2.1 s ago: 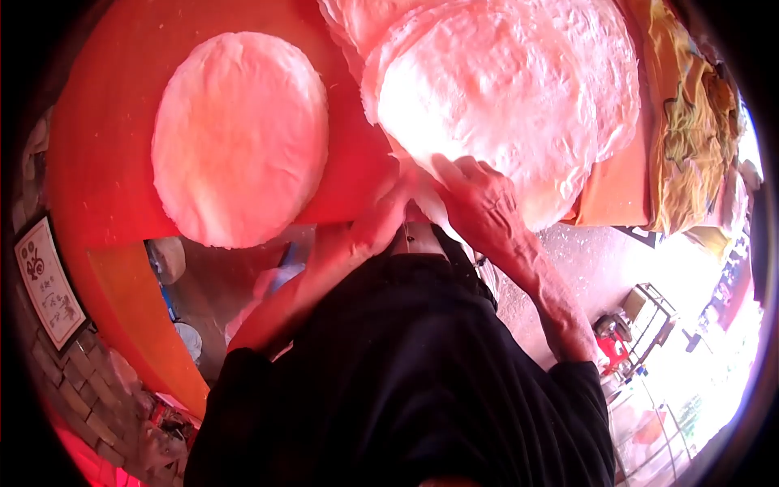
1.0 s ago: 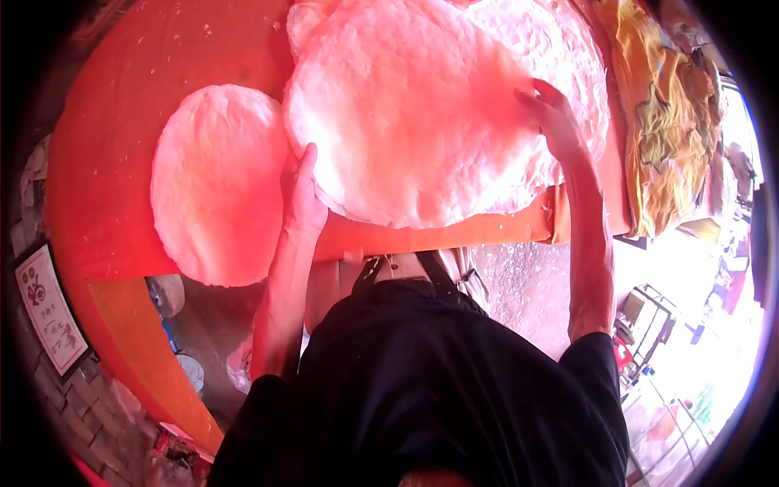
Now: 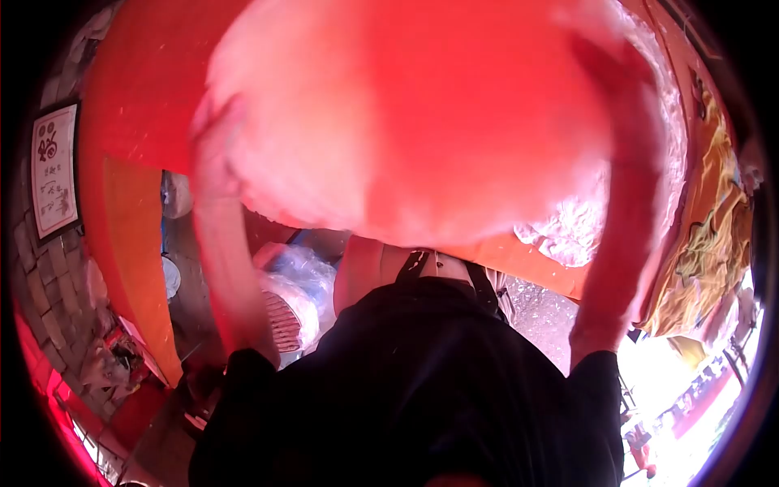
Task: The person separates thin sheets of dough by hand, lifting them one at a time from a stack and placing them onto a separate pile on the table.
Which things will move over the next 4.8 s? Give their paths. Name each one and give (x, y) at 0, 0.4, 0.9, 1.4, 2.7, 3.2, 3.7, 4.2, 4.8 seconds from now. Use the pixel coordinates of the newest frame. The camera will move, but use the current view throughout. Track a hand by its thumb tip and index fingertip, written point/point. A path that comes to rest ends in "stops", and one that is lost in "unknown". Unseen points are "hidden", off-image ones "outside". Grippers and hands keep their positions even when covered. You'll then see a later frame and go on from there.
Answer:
bunch of thin round dough sheets: (408, 110) (316, 123) (322, 116) stops
bunch of thin round dough sheets: (649, 139) (649, 139) (649, 139) (627, 173) (618, 180) (629, 177) (647, 169) (618, 178) (596, 162)
left hand: (234, 100)/(240, 75) (214, 161)/(208, 153) (224, 159)/(219, 148) (258, 107)/(245, 91) (549, 163)/(551, 162) (543, 158)/(549, 155) (525, 160)/(529, 161) (508, 147)/(511, 143) (583, 197)/(572, 174)
right hand: (584, 47)/(577, 26) (407, 108)/(427, 93) (398, 94)/(420, 60) (574, 215)/(587, 197) (627, 207)/(622, 209) (620, 225)/(620, 220) unknown

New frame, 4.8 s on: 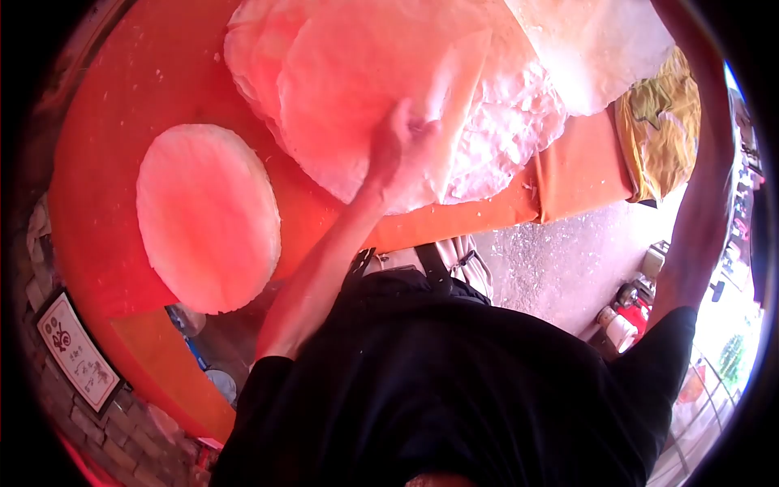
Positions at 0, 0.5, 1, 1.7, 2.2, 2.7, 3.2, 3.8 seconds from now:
bunch of thin round dough sheets: (408, 85) (394, 69) (384, 103) outside (450, 9) (459, 12) (469, 16) (474, 54)
left hand: (436, 125)/(418, 109) (349, 187)/(350, 180) (313, 174)/(343, 171) (357, 113)/(371, 110) (414, 77)/(417, 78) (431, 66)/(437, 70) (448, 46)/(452, 43) (372, 137)/(375, 127)

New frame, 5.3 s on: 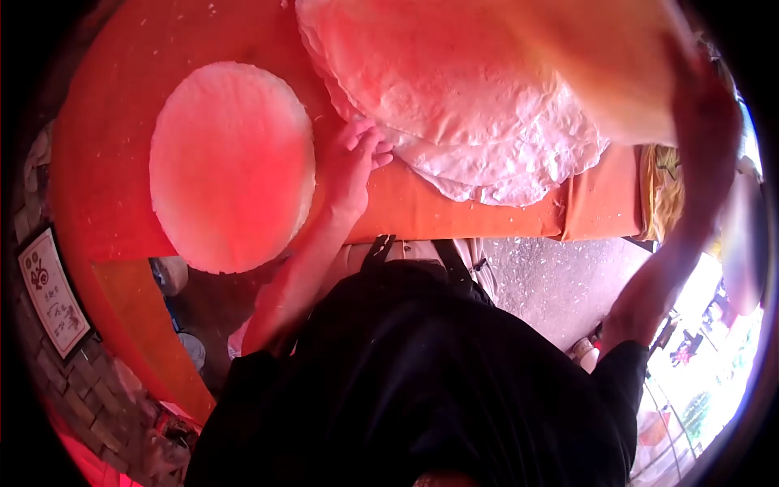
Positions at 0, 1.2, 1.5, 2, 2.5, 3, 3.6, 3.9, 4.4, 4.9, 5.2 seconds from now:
bunch of thin round dough sheets: (572, 55) (453, 43) (444, 49) (531, 9) (483, 20) outside outside outside outside (541, 8) (558, 42)
left hand: (372, 131)/(377, 124) (369, 101)/(368, 108) (369, 91)/(377, 80) (384, 103)/(396, 102) (431, 88)/(443, 90) (424, 27)/(430, 30) (458, 19)/(463, 27) (460, 14)/(471, 26) (452, 38)/(464, 42) (489, 80)/(490, 85) (507, 88)/(505, 97)
right hand: (613, 68)/(607, 56) (458, 91)/(458, 93) (431, 97)/(432, 94) outside (541, 58)/(546, 69) outside (520, 26)/(516, 25) (505, 27)/(504, 24) outside (563, 1)/(570, 5) (641, 49)/(637, 35)

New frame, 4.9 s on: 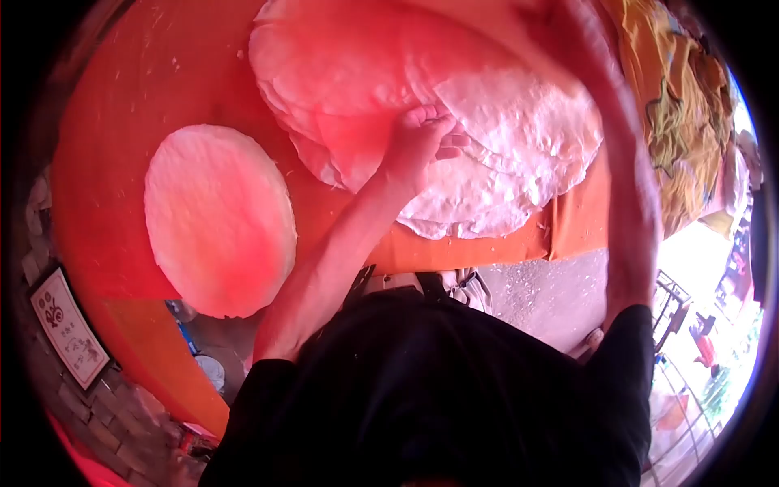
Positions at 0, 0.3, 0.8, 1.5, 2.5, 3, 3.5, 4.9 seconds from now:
bunch of thin round dough sheets: (499, 27) (521, 65) (536, 76) (518, 88) (513, 134) (510, 129) (506, 117) (418, 109)
left hand: (450, 117)/(454, 120) (471, 121)/(470, 131) (491, 110)/(500, 114) (437, 140)/(443, 140) (449, 184)/(462, 176) (443, 184)/(457, 185) (448, 187)/(457, 189) (303, 152)/(311, 134)
right hand: (523, 14)/(533, 16) (618, 62)/(613, 44) (542, 129)/(535, 113) (517, 150)/(508, 141) (490, 205)/(504, 177) (470, 201)/(487, 174) (461, 182)/(475, 178) (536, 94)/(533, 84)

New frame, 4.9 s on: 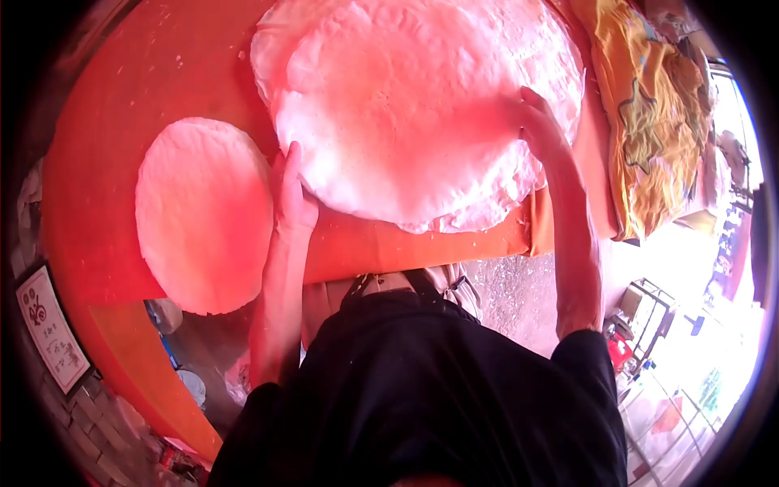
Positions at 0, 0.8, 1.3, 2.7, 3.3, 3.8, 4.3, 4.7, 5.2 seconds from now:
bunch of thin round dough sheets: (402, 110) (287, 162) (212, 221) (232, 197) stops
bunch of thin round dough sheets: hidden hidden (411, 28) (411, 28) (400, 33) (429, 27) (413, 19) (462, 79) (476, 80)
left hand: (295, 145)/(302, 131) (158, 194)/(159, 168) (170, 276)/(163, 268) (225, 309)/(219, 302) (332, 284)/(325, 273) (352, 248)/(348, 236) (402, 194)/(404, 186) (405, 111)/(435, 92) (451, 107)/(460, 103)
right hand: (509, 95)/(508, 88) outside (256, 177)/(262, 172) (526, 29)/(516, 31) outside/(490, 8) (526, 16)/(530, 20) outside (600, 42)/(589, 34) (508, 140)/(506, 128)

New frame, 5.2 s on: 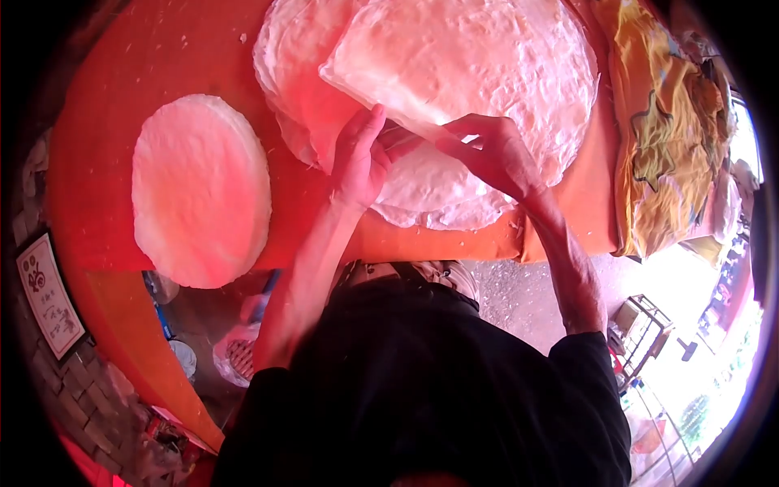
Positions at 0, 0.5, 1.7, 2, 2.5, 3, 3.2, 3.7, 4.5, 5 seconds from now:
bunch of thin round dough sheets: (456, 75) (443, 84) (450, 98) (441, 96) (462, 97) (452, 100) (425, 109) (435, 125) (440, 131) (438, 134)
left hand: (376, 111)/(394, 105) (368, 120)/(383, 111) (395, 170)/(394, 171) (354, 122)/(343, 111) (323, 129)/(330, 133) (295, 154)/(298, 158) (308, 163)/(325, 165) (325, 173)/(329, 158) (332, 185)/(327, 152) (324, 153)/(311, 141)
right hand: (445, 145)/(446, 132) (452, 121)/(451, 118) (501, 102)/(500, 99) (471, 129)/(475, 128) (631, 76)/(627, 61) (508, 131)/(480, 107) (412, 201)/(410, 200) (338, 205)/(350, 171) (358, 184)/(354, 156) (373, 155)/(368, 153)

